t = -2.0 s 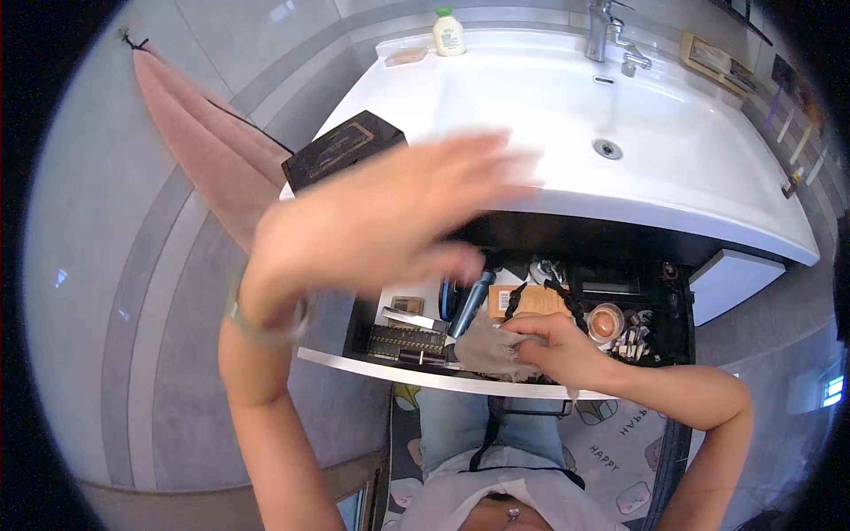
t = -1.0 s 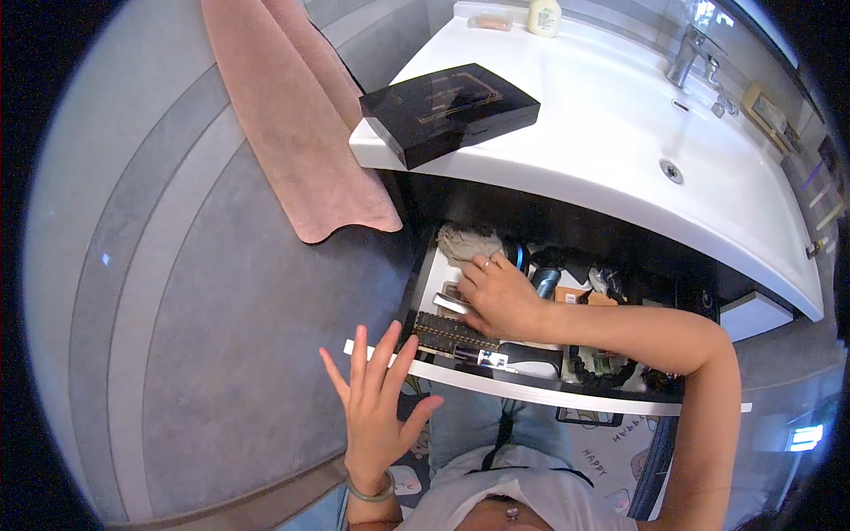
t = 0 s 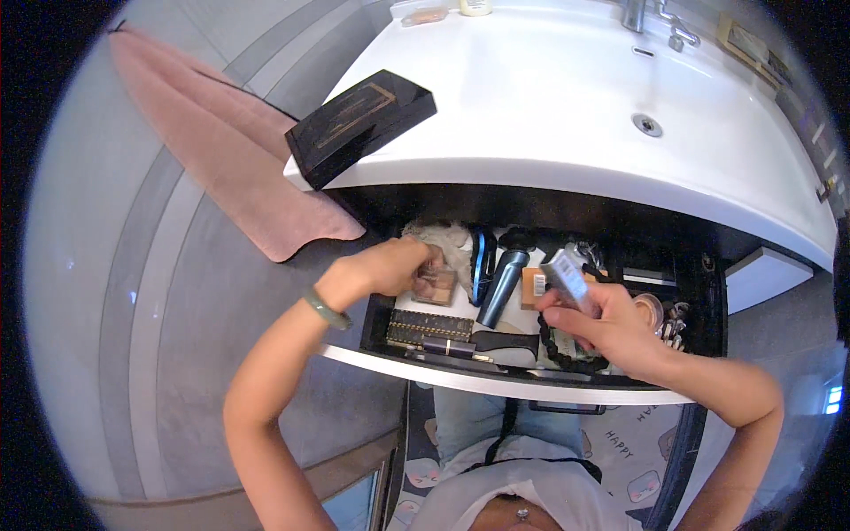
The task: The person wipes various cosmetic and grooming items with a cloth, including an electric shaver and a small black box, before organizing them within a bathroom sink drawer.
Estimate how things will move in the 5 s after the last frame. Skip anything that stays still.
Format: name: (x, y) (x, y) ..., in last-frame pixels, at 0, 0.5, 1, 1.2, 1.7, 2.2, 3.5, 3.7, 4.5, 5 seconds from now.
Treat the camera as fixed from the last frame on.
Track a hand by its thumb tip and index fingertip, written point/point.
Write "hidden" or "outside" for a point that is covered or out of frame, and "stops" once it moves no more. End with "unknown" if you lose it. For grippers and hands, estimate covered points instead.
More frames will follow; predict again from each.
beige cloth: (442, 242) (442, 242) (442, 242) (442, 242) (442, 242) (442, 242) (442, 242) (442, 242) (442, 242) (447, 275)
slim silver carton: (568, 281) (591, 255) (583, 256) (588, 259) (588, 274) (614, 269) (607, 262) (612, 263) (633, 265) (664, 281)
clear eyeshadow palette: (433, 284) (545, 282) (540, 285) (540, 277) (534, 284) (545, 273) (538, 266) (537, 269) (550, 271) (590, 299)
long black and gold carton: (432, 323) (432, 323) (444, 329) (441, 326) (539, 277) (549, 271) (551, 273) (549, 275) (573, 282) (602, 299)
long black and gold carton: (418, 336) (418, 336) (403, 337) (399, 335) (459, 329) (556, 314) (568, 309) (568, 315) (592, 323) (621, 338)
thin gold makeup pencils: (449, 360) (449, 360) (449, 360) (449, 360) (449, 360) hidden (453, 316) (489, 302) (587, 359) (612, 379)
purple lipstick with gold band: (449, 346) (449, 346) (449, 346) (449, 346) hidden hidden hidden hidden (587, 239) (621, 254)
left hand: (429, 292)/(434, 269) (432, 340)/(434, 312) (437, 354)/(436, 330) (430, 352)/(429, 336) (562, 313)/(572, 284) (557, 349)/(578, 258) (414, 331)/(414, 330) (480, 316)/(491, 323) (487, 291)/(479, 288) (438, 298)/(455, 278)
right hand: (550, 320)/(551, 318) (561, 286)/(562, 290) (557, 289)/(561, 292) (562, 274)/(559, 292) (567, 279)/(539, 280) (586, 264)/(562, 264) (577, 264)/(562, 262) (578, 268)/(561, 262) (594, 277)/(581, 266) (628, 294)/(612, 285)

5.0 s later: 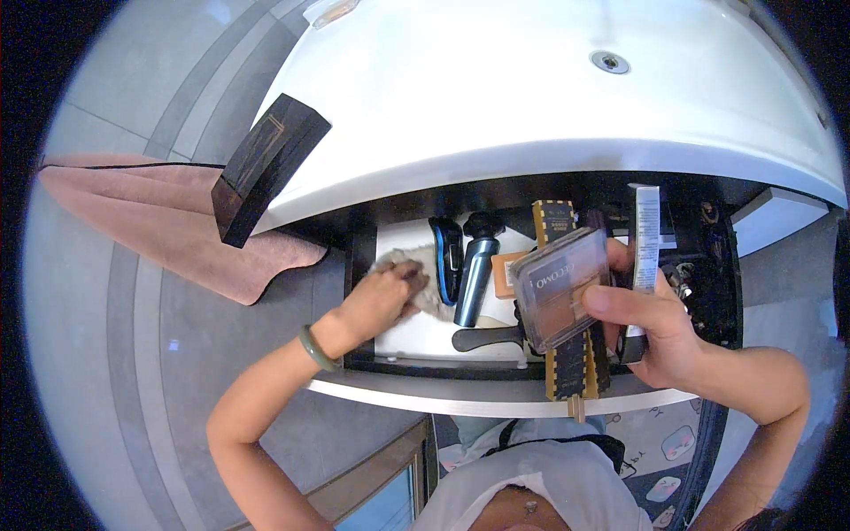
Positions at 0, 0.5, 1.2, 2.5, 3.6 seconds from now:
beige cloth: (417, 276) (415, 346) (322, 302) (414, 308) (512, 363)
slim silver carton: (641, 265) (642, 264) (644, 277) (735, 290) (812, 334)
clear eyeshadow palette: (562, 288) (558, 282) (560, 300) (647, 329) (793, 280)
long black and gold carton: (562, 300) (561, 295) (565, 310) (644, 324) (788, 309)
long black and gold carton: (591, 345) (595, 345) (597, 359) (671, 393) hidden
thin gold makeup pencils: (576, 402) (581, 404) (583, 414) hidden (754, 329)
purple lipstick with gold band: (596, 223) (593, 211) (595, 224) (664, 231) hidden
left hand: (413, 302)/(426, 278) (409, 341)/(425, 339) (281, 320)/(297, 277) (376, 335)/(385, 298) (455, 383)/(456, 374)
right hand: (591, 294)/(576, 276) (590, 293)/(573, 271) (595, 313)/(573, 283) (684, 353)/(657, 307) (808, 338)/(808, 304)

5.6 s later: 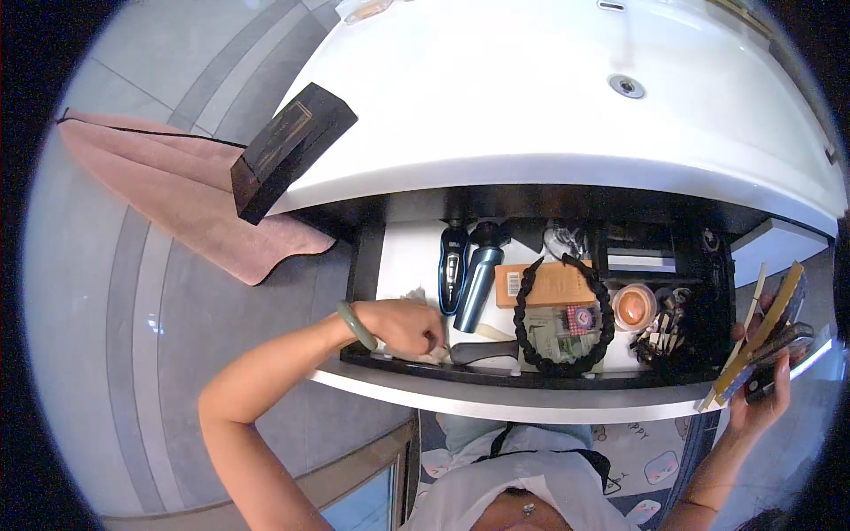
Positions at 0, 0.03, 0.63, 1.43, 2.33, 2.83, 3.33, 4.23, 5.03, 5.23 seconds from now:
beige cloth: (416, 332) (417, 331) (275, 290) (367, 311) (225, 0) (421, 276) (379, 244) (352, 55) stops
slim silver carton: (781, 358) (780, 357) (805, 314) (684, 254) (661, 268) (689, 267) (675, 267) (647, 268) (589, 290) (602, 278)
clear eyeshadow palette: (781, 341) (780, 339) (745, 318) (589, 248) (572, 278) (598, 277) (588, 277) (557, 278) (504, 299) (523, 292)
long black and gold carton: (761, 332) (760, 330) (760, 305) (569, 274) (559, 300) (577, 292) (570, 290) (549, 301) (507, 335) (516, 319)
long black and gold carton: hidden hidden hidden hidden hidden hidden hidden hidden (536, 370) (552, 360)
thin gold makeup pencils: (737, 342) (736, 338) (734, 332) hidden hidden (577, 420) (574, 412) (565, 404) (529, 401) (542, 395)
purple lipstick with gold band: hidden hidden hidden hidden (603, 198) (629, 183) (612, 189) hidden hidden hidden
left hand: (423, 347)/(433, 347) (421, 345)/(435, 346) (259, 299)/(256, 283) (332, 330)/(349, 314) unknown
right hand: (783, 365)/(781, 316) (783, 365)/(781, 315) (796, 331)/(783, 283) (630, 266)/(586, 210) (603, 294)/(585, 254) (638, 297)/(617, 242) (620, 298)/(600, 249) (589, 294)/(581, 259) (521, 339)/(519, 292) (536, 325)/(530, 282)

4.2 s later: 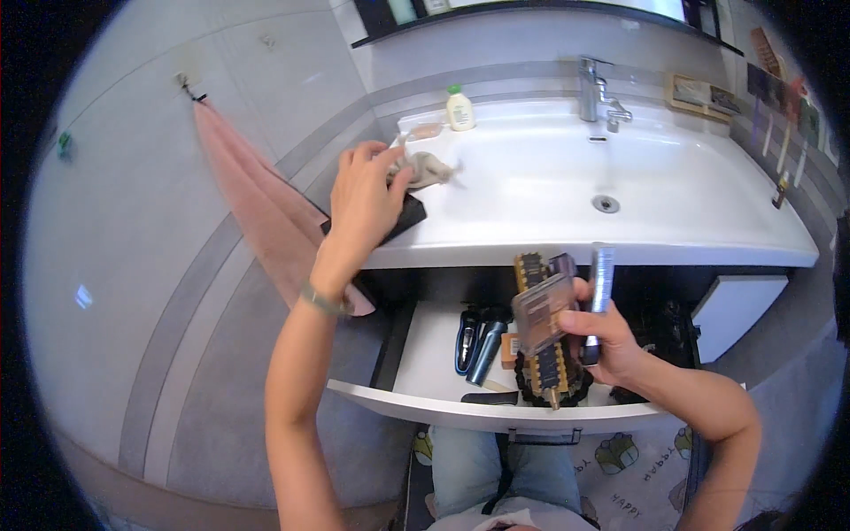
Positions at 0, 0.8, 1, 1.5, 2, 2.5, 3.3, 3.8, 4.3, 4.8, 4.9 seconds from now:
flat black box with gold frame: (402, 215) (402, 215) (402, 215) (375, 228) (446, 349) (429, 317) (451, 296) stops
slim silver carton: (598, 300) (567, 329) (576, 323) (590, 308) (599, 307) (592, 312) (556, 326) (579, 324) (577, 325) (589, 316) (589, 316)
clear eyeshadow palette: (545, 311) (511, 340) (524, 335) (540, 314) (548, 312) (539, 322) (510, 360) (498, 363) (476, 380) stops
long black and gold carton: (541, 325) (513, 357) (518, 349) (529, 325) (538, 319) (531, 328) (523, 344) (527, 345) (523, 344) (514, 358) (514, 357)
long black and gold carton: hidden (533, 386) (544, 381) (553, 360) (560, 358) (554, 366) (542, 389) (552, 376) (550, 374) (546, 347) (546, 347)
thin gold makeup pencils: (555, 397) (529, 409) (538, 406) (545, 388) (550, 385) (546, 393) (534, 403) (544, 398) (538, 395) (543, 387) (543, 387)
left hand: (406, 168)/(399, 155) (506, 344)/(510, 339) (499, 337)/(496, 292) (337, 270)/(338, 244) (411, 386)/(417, 351) (434, 350)/(438, 337) (506, 344)/(519, 340) (495, 344)/(511, 342) (514, 380)/(511, 378) (507, 396)/(503, 395) (506, 396)/(506, 390)
right hand: (563, 316)/(559, 302) (523, 357)/(521, 338) (533, 353)/(528, 332) (547, 330)/(542, 307) (555, 327)/(549, 302) (550, 336)/(545, 315) (516, 376)/(527, 349) (534, 364)/(537, 346) (529, 368)/(540, 344) (538, 362)/(547, 333) (538, 363)/(547, 334)

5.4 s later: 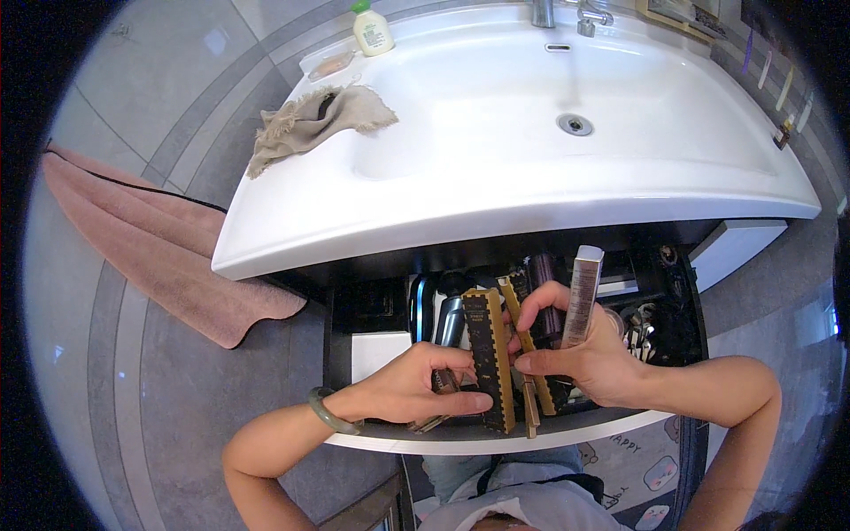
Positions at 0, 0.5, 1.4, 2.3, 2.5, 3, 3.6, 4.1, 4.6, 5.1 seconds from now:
slim silver carton: (582, 299) (587, 286) (581, 292) (585, 289) (600, 288) (601, 290) (598, 291) (552, 329) (560, 309) (559, 323)
clear eyeshadow palette: (440, 396) (377, 345) hidden (396, 382) hidden hidden hidden (417, 397) (356, 373) (291, 375)
long black and gold carton: (489, 360) (430, 317) (386, 307) stops
long black and gold carton: (527, 345) (530, 336) (527, 344) (525, 362) (528, 350) (531, 349) (530, 350) (510, 370) (454, 343) (380, 356)
thin gold makeup pencils: (530, 401) (525, 389) (525, 396) (514, 387) (431, 384) (387, 389) (393, 403) stops
purple lipstick with gold band: (543, 287) (550, 288) (548, 289) (534, 310) (542, 297) (544, 302) (546, 302) (517, 327) (528, 308) (531, 316)
left hand: (491, 408)/(466, 402) (406, 361)/(408, 323) (362, 312)/(353, 315) (445, 370)/(454, 355) (370, 362)/(375, 351) (337, 362)/(327, 358) (375, 381)/(379, 381) (471, 366)/(472, 328) (412, 326)/(417, 302) (342, 360)/(344, 346)
right hand: (520, 369)/(524, 327) (526, 357)/(533, 314) (525, 364)/(529, 322) (538, 378)/(527, 323) (543, 370)/(537, 320) (542, 370)/(535, 326) (539, 371)/(529, 330) (512, 397)/(503, 370) (511, 379)/(515, 358) (518, 381)/(523, 369)

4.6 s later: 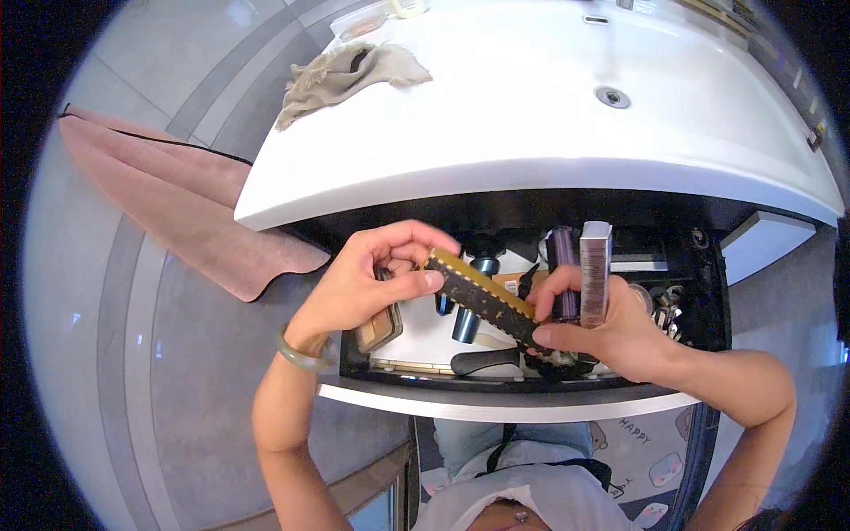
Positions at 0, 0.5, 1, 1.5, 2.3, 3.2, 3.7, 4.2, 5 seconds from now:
slim silver carton: (595, 273) (593, 289) (594, 294) (579, 301) (612, 260) (572, 274) (573, 283) (571, 296) (567, 292)
clear eyeshadow palette: (379, 325) (310, 329) (348, 336) (394, 343) (421, 325) (349, 340) (318, 345) hidden hidden
long black and gold carton: (420, 256) (420, 256) (420, 256) (420, 256) (420, 256) (420, 256) (420, 256) (420, 256) (422, 363)
long black and gold carton: (485, 299) (404, 314) (410, 352) (419, 350) stops
purple lipstick with gold band: (563, 269) (565, 279) (564, 279) (536, 304) (519, 288) hidden hidden (523, 314) (524, 309)
dark plum lipstick: hidden hidden hidden (522, 303) hidden (463, 308) (388, 319) hidden hidden
left hand: (441, 279)/(448, 256) (365, 315)/(368, 301) (369, 342)/(374, 333) (458, 330)/(470, 293) (471, 306)/(477, 265) (429, 303)/(438, 277) (365, 335)/(358, 314) (451, 319)/(446, 280) (392, 365)/(398, 353)
right hand: (540, 343)/(545, 321) (547, 346)/(553, 334) (548, 345)/(550, 335) (547, 385)/(546, 371) (552, 306)/(529, 275) (536, 321)/(517, 292) (535, 341)/(528, 328) (534, 340)/(535, 322) (536, 333)/(536, 325)

